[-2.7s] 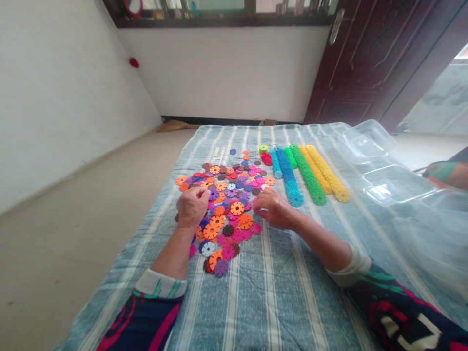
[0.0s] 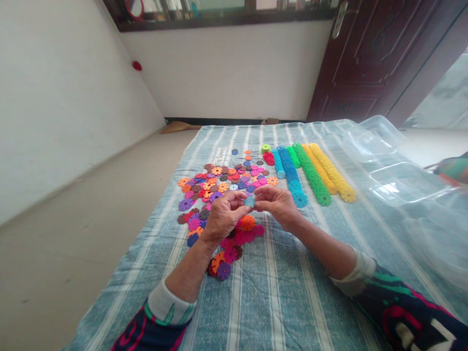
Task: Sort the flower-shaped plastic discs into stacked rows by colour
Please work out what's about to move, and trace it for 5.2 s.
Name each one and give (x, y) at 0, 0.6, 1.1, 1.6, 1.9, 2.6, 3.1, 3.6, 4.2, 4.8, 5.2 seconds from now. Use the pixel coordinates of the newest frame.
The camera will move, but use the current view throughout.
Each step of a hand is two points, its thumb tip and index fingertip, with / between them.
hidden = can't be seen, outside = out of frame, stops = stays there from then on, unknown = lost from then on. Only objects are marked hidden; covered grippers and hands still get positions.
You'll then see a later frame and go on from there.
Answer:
light blue flower disc: (250, 202) (262, 184) (281, 173) (280, 174) (281, 174) (279, 173) (280, 175) stops
left hand: (253, 207)/(248, 199) (249, 204)/(246, 199) (237, 199)/(238, 202) (236, 200)/(238, 203) (236, 200)/(238, 204) (238, 202)/(241, 205) (236, 201)/(239, 204) (234, 200)/(236, 203) (234, 201)/(236, 203) (232, 201)/(235, 205) (227, 200)/(230, 203)
right hand: (253, 206)/(254, 195) (266, 187)/(265, 181) (286, 171)/(278, 167) (286, 171)/(278, 170) (286, 170)/(279, 171) (283, 177)/(275, 177) (280, 180)/(273, 180) (262, 214)/(260, 217) (258, 218)/(258, 225) (234, 250)/(237, 259) (219, 257)/(224, 259)

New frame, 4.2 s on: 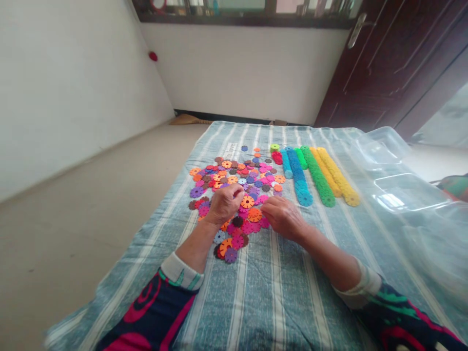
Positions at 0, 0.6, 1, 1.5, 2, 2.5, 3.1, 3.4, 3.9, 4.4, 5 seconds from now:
pale blue flower disc: (220, 237) (220, 237) (220, 237) (220, 239) (221, 231) (235, 208) (253, 193) (286, 173) stops
left hand: (242, 192)/(243, 195) (240, 193)/(242, 197) (235, 191)/(238, 195) (233, 190)/(235, 194) (233, 191)/(235, 194) (233, 191)/(235, 194) (233, 190)/(234, 193) (233, 189)/(234, 192) (234, 189)/(234, 192) (233, 190)/(234, 191) (217, 182)/(219, 183)
right hand: (263, 211)/(263, 217) (240, 237)/(242, 246) (225, 242)/(229, 245) (217, 246)/(222, 238) (225, 228)/(225, 234) (237, 205)/(241, 209) (254, 190)/(257, 194) (287, 171)/(284, 174) (291, 171)/(288, 174) (292, 172)/(288, 173) (275, 189)/(272, 194)

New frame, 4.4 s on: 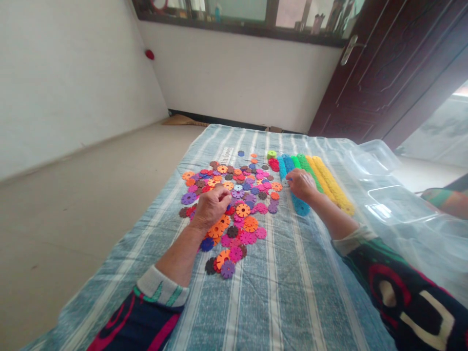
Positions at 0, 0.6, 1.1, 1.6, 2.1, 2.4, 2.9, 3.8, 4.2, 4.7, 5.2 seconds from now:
light blue flower disc: hidden hidden hidden hidden hidden (268, 189) (285, 186) stops
left hand: (229, 197)/(230, 199) (212, 188)/(214, 189) (205, 186)/(207, 186) (206, 188)/(207, 188) (207, 188)/(208, 188) (206, 188)/(208, 188) (210, 192)/(210, 196) stops
right hand: (290, 180)/(285, 181) (272, 197)/(270, 202) (271, 194)/(273, 195) (267, 194)/(269, 197) (265, 190)/(265, 196) (272, 185)/(271, 190) (285, 183)/(284, 186) (286, 179)/(285, 183) (285, 178)/(283, 181) (272, 186)/(270, 190) (218, 219)/(218, 218)

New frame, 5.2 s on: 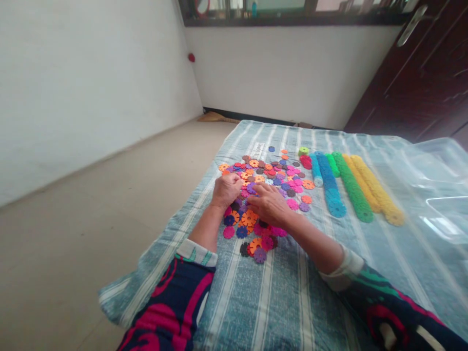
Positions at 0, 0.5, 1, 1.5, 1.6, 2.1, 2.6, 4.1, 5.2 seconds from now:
light blue flower disc: hidden hidden hidden (246, 199) (248, 198) (328, 171) (325, 168) (320, 172) (320, 174)
left hand: (241, 180)/(242, 186) (240, 181)/(242, 187) (241, 181)/(242, 186) (241, 178)/(241, 184) (241, 178)/(240, 184) (262, 180)/(259, 184) (309, 177)/(305, 176) (313, 179)/(311, 177) (314, 180)/(312, 180)
right hand: (250, 206)/(249, 205) (251, 208)/(252, 203) (248, 204)/(252, 204) (248, 198)/(247, 200) (251, 196)/(250, 199) (326, 171)/(323, 172) (326, 166)/(322, 168) (322, 170)/(318, 172) (321, 173)/(318, 179)

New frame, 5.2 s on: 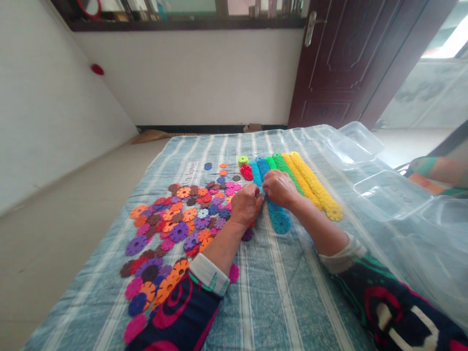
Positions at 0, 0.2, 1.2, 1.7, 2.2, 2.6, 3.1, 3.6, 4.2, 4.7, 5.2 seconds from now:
light blue flower disc: (262, 192) (262, 193) (261, 195) (261, 198) (260, 202) stops
left hand: (260, 198)/(259, 197) (260, 198)/(259, 196) (259, 195)/(257, 190) (196, 200)/(196, 204) (149, 232)/(154, 235) (147, 233)/(152, 234) (149, 231)/(153, 234) (151, 233)/(156, 233) (151, 233)/(157, 235) (150, 231)/(152, 233) unknown
right hand: (265, 188)/(265, 195) (265, 186)/(262, 190) (266, 184)/(263, 186) (248, 211)/(249, 218) (228, 256)/(230, 250) (191, 299)/(195, 285) (215, 272)/(220, 274) (206, 289)/(202, 284) (199, 264)/(203, 261) (196, 267)/(202, 260) (212, 239)/(209, 247)

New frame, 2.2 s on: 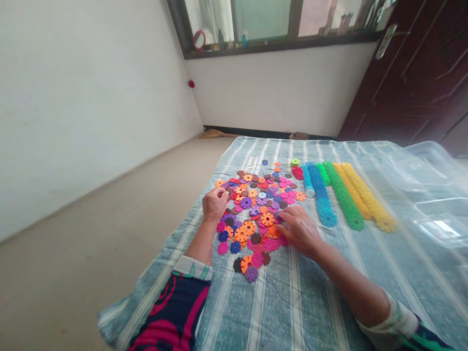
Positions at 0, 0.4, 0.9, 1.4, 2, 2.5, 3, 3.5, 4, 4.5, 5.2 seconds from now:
light blue flower disc: hidden hidden hidden hidden hidden hidden (263, 207) (310, 190) stops
right hand: (277, 225)/(278, 222) (251, 242)/(253, 235) (268, 231)/(270, 234) (261, 239)/(258, 236) (256, 224)/(257, 224) (254, 224)/(257, 222) (268, 208)/(266, 213) (313, 186)/(308, 188) (314, 188)/(310, 188) (308, 194)/(303, 190) (306, 194)/(300, 190)

